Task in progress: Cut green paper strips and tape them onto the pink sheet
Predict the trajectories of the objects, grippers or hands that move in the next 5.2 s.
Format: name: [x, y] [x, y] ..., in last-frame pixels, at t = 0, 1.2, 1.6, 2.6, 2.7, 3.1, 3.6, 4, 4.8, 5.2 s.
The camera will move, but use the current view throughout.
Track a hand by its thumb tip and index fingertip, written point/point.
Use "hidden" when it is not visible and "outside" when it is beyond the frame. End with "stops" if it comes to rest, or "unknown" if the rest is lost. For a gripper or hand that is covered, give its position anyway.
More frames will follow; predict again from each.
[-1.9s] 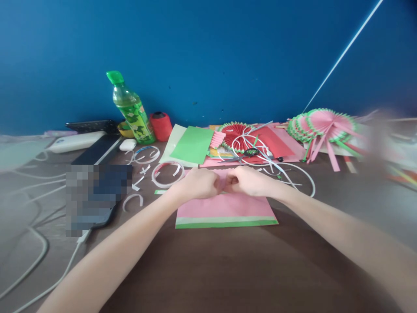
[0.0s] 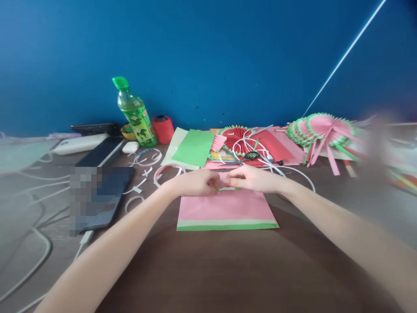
green paper strip: [227, 189] [225, 165] [223, 160] [228, 159] [227, 159] [227, 159] [228, 160] [228, 161] [227, 160] [230, 156]
left hand: [218, 193]/[214, 192] [218, 171]/[218, 175] [220, 169]/[218, 173] [224, 165]/[229, 171] [223, 166]/[229, 171] [224, 166]/[230, 171] [224, 166]/[231, 169] [225, 166]/[231, 170] [223, 167]/[229, 171] [218, 165]/[223, 169]
right hand: [225, 186]/[231, 191] [234, 155]/[232, 161] [232, 163]/[227, 165] [231, 162]/[229, 166] [231, 163]/[230, 166] [231, 162]/[230, 166] [232, 161]/[230, 166] [232, 161]/[232, 165] [234, 162]/[230, 163] [241, 148]/[235, 151]

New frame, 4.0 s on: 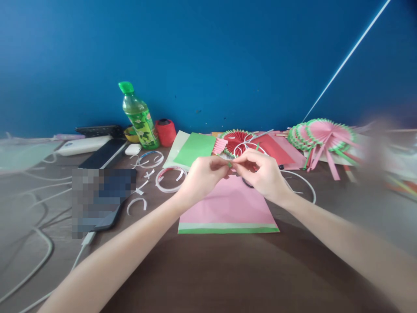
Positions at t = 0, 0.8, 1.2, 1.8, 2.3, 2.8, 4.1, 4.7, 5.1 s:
green paper strip: [231, 164] [229, 164] [232, 160] [231, 167] [231, 170] [224, 185] [175, 207] [179, 213] [195, 196]
right hand: [234, 165]/[234, 168] [236, 166]/[232, 167] [243, 152]/[237, 155] [233, 169]/[233, 173] [235, 172]/[236, 176] stops

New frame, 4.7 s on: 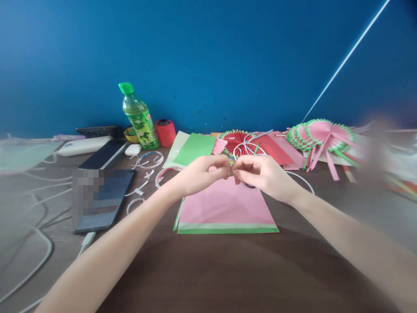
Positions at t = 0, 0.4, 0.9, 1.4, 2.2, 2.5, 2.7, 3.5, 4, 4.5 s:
green paper strip: [179, 213] [194, 197] [229, 187] [230, 187] [223, 182] [231, 164] [242, 179] [236, 172] [238, 173] [235, 167]
short white tape backing: hidden hidden hidden hidden hidden [216, 158] [205, 157] [196, 152] [186, 160] [186, 160]
left hand: [227, 170]/[229, 178] [226, 169]/[227, 175] [232, 171]/[230, 176] [232, 171]/[231, 176] [224, 169]/[223, 175] [208, 161]/[206, 165] [199, 158]/[198, 162] [204, 153]/[207, 157] [235, 182]/[238, 172] [233, 180]/[231, 183]
right hand: [234, 173]/[235, 180] [236, 173]/[236, 178] [237, 173]/[236, 179] [238, 172]/[237, 178] [237, 172]/[237, 177] [243, 161]/[244, 165] [247, 154]/[247, 157] [250, 156]/[252, 160] [253, 154]/[254, 158] [266, 138]/[266, 141]

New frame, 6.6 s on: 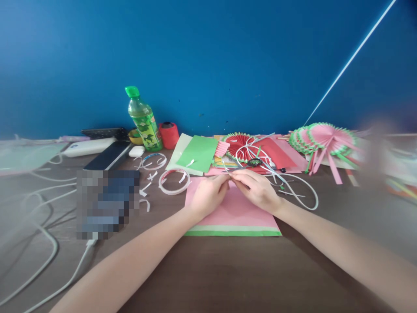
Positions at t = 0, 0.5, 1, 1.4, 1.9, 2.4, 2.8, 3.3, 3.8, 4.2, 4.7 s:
green paper strip: [229, 174] [229, 174] [229, 175] [229, 176] [230, 176] [230, 177] [230, 177] [232, 168] [221, 168] stops
thin white tape backing: hidden hidden hidden hidden hidden hidden hidden [246, 155] [275, 146] [244, 163] [257, 152]
left hand: [224, 184]/[231, 187] [224, 183]/[232, 185] [224, 183]/[231, 185] [224, 184]/[230, 188] [225, 185]/[231, 188] [225, 185]/[230, 188] [225, 185]/[230, 189] [224, 180]/[227, 185] [217, 179]/[225, 167] [219, 175]/[226, 160] [219, 175]/[225, 161]
right hand: [236, 181]/[230, 180] [236, 181]/[230, 180] [237, 179]/[230, 179] [235, 180]/[232, 181] [235, 181]/[232, 181] [235, 182]/[232, 183] [235, 182]/[233, 184] [256, 155]/[253, 156] [278, 151]/[279, 137] [252, 160]/[245, 160] [265, 147]/[260, 147]

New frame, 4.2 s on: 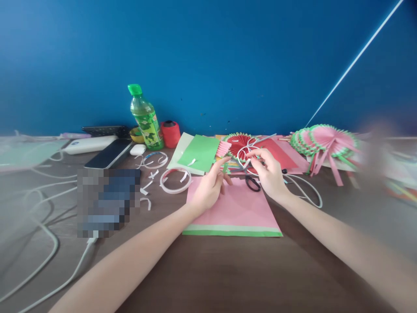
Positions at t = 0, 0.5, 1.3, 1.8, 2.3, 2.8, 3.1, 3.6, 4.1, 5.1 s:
green paper strip: [225, 169] [225, 168] [229, 168] [236, 167] [239, 167] [239, 169] [239, 170] [238, 173] stops
thin white tape backing: [247, 163] [260, 153] hidden hidden hidden hidden hidden hidden hidden hidden
left hand: [222, 174]/[229, 159] [221, 174]/[227, 161] [225, 177]/[231, 163] [230, 178]/[231, 182] [230, 177]/[231, 184] [227, 175]/[228, 184] [224, 176]/[225, 175] [227, 178]/[229, 179] [228, 179]/[229, 181] [226, 181]/[227, 184]
right hand: [255, 160]/[248, 159] [268, 148]/[263, 147] [232, 174]/[231, 177] [239, 168]/[238, 174] [236, 171]/[237, 178] [237, 175]/[236, 176] [236, 174]/[237, 178] [236, 178]/[236, 179] [235, 180]/[236, 183] [234, 182]/[234, 183]

